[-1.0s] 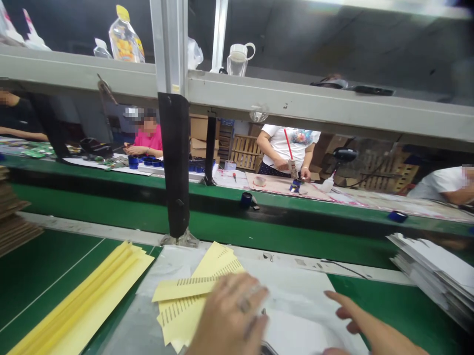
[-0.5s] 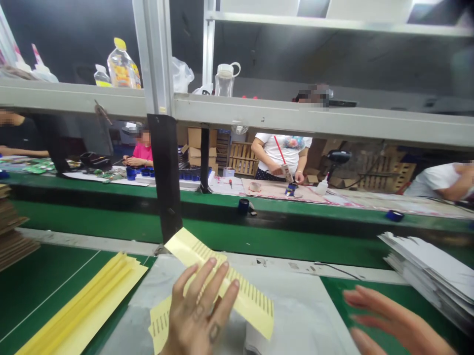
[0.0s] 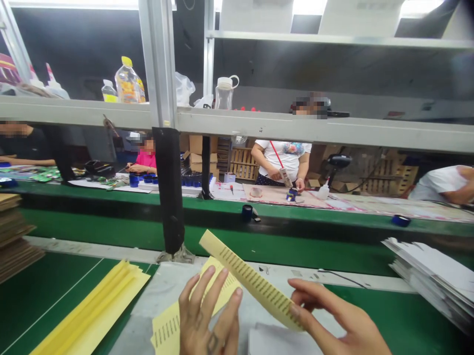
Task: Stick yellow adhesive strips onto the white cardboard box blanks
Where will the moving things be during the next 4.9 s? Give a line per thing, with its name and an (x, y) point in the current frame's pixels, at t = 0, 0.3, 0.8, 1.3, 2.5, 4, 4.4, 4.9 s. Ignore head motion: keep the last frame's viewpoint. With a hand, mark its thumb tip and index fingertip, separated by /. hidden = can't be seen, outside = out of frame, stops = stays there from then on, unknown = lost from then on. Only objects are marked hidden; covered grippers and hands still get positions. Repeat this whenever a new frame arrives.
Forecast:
yellow sticker sheet: (252, 279) (258, 290) (271, 314) (244, 319) (224, 291) (223, 291) (222, 291) (224, 295)
white cardboard box blank: (280, 342) (280, 342) (280, 342) (280, 342) (280, 342) outside outside outside
left hand: (223, 303)/(240, 295) (217, 284)/(196, 256) (241, 296)/(238, 298) (237, 300)/(240, 303) (173, 270)/(172, 272) (182, 275)/(182, 272) (182, 275)/(185, 272) (187, 278)/(186, 275)
right hand: (295, 302)/(287, 289) (303, 307)/(294, 305) (303, 301)/(295, 285) (258, 315)/(243, 316) (270, 336)/(269, 344) outside/(304, 326) (328, 341)/(329, 343) (454, 332)/(463, 345)

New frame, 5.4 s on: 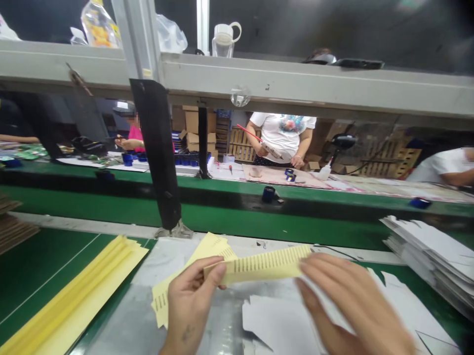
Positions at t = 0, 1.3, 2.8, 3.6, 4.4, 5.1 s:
yellow sticker sheet: (259, 266) (226, 257) (233, 261) (238, 265) (234, 265) (253, 278)
white cardboard box blank: (281, 325) (281, 325) (281, 325) (284, 325) (413, 308) (390, 309)
left hand: (224, 265)/(222, 262) (198, 249)/(197, 251) (196, 249)/(197, 253) (199, 251)/(199, 253) (202, 255)/(198, 254) (225, 268)/(222, 267)
right hand: (310, 285)/(306, 272) (274, 313)/(272, 324) (271, 320)/(265, 320) (265, 285)/(253, 282) (438, 272)/(433, 278) (288, 284)/(279, 269)

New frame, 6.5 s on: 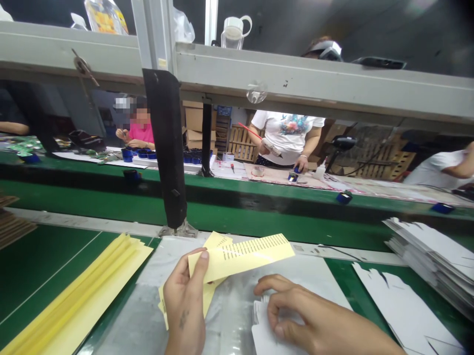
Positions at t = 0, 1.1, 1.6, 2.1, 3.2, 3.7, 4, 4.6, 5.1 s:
yellow sticker sheet: (241, 256) (242, 258) (243, 258) (243, 259) (247, 263) (244, 263) (246, 265) (277, 281) (251, 282)
white cardboard box blank: (289, 335) (289, 335) (289, 335) (288, 330) (297, 333) (333, 343) (445, 317) (400, 306) (400, 306)
left hand: (209, 250)/(205, 248) (209, 249)/(205, 249) (210, 249)/(206, 248) (211, 249)/(207, 250) (218, 252)/(210, 249) (219, 253)/(209, 251) (216, 254)/(209, 251) (236, 267)/(229, 263) (241, 274)/(241, 272)
right hand: (287, 328)/(275, 333) (274, 319)/(276, 330) (274, 317)/(277, 330) (277, 321)/(264, 306) outside/(284, 283) (357, 345)/(365, 331) (462, 288)/(468, 301) (342, 295)/(336, 280) (276, 280)/(260, 280)

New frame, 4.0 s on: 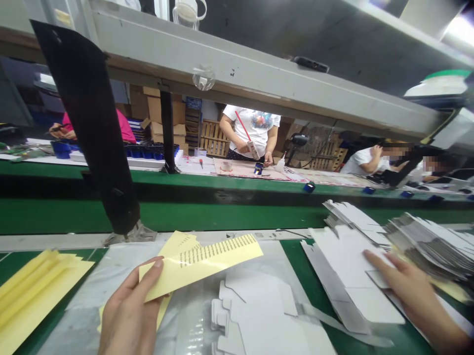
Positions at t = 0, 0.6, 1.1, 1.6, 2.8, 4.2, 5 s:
yellow sticker sheet: (201, 264) (227, 275) (201, 282) (194, 255) (200, 264) (201, 264) (206, 268)
white cardboard box blank: (355, 274) (323, 275) (323, 275) (323, 275) (323, 275) (323, 275) hidden
white cardboard box blank: (263, 311) (263, 311) (263, 311) (263, 311) (263, 311) (258, 303) (306, 285)
left hand: (165, 260)/(161, 257) (186, 270)/(183, 266) (190, 276)/(191, 274) (156, 256)/(155, 257) (161, 257)/(162, 255) (162, 255)/(159, 257) (166, 257)/(164, 259)
right hand: (364, 250)/(369, 258) (281, 276)/(275, 264) (226, 275)/(209, 278) (254, 273)/(258, 281) (238, 273)/(242, 284) (250, 276)/(248, 254) unknown

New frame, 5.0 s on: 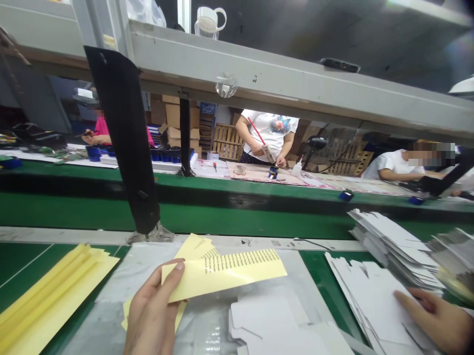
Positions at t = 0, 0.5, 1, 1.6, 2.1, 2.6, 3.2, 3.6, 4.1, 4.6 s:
yellow sticker sheet: (224, 273) (242, 299) (239, 299) (206, 260) (207, 258) (208, 259) (209, 260) (214, 264) (241, 285) (224, 289)
white cardboard box blank: (331, 303) (365, 295) (365, 295) (365, 295) (365, 295) (365, 295) (365, 295) hidden hidden hidden
white cardboard box blank: (268, 325) (268, 325) (268, 325) (268, 325) (268, 325) (268, 325) (273, 318) (381, 300) (367, 302) (367, 302)

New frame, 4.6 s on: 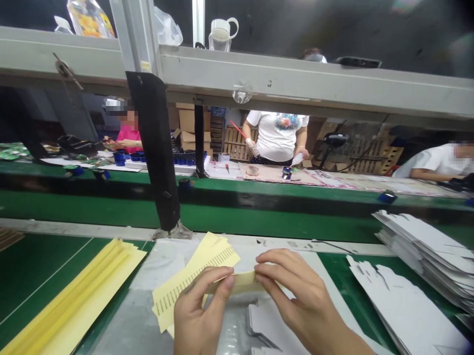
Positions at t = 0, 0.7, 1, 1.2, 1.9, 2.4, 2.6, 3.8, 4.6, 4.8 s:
yellow sticker sheet: (246, 282) (225, 256) (228, 258) (230, 257) (232, 260) (234, 261) (233, 262) (229, 263) (251, 274) (247, 276)
white cardboard box blank: (276, 327) (276, 327) (276, 327) (276, 327) (276, 327) (276, 327) (276, 327) (304, 330) (405, 306) (405, 306)
left hand: (231, 276)/(232, 275) (196, 252)/(191, 252) (199, 251)/(195, 252) (199, 251)/(196, 254) (202, 252)/(198, 254) (203, 251)/(199, 254) (204, 252)/(199, 254) (202, 253)/(197, 253) (228, 265)/(224, 265) (228, 268)/(227, 268)
right hand: (265, 275)/(256, 276) (281, 298)/(278, 306) (283, 307)/(272, 316) (281, 308)/(271, 316) (275, 311)/(271, 316) (278, 314)/(274, 322) (277, 315)/(271, 321) (318, 346)/(307, 303) (282, 273)/(272, 266) (265, 265)/(256, 268)

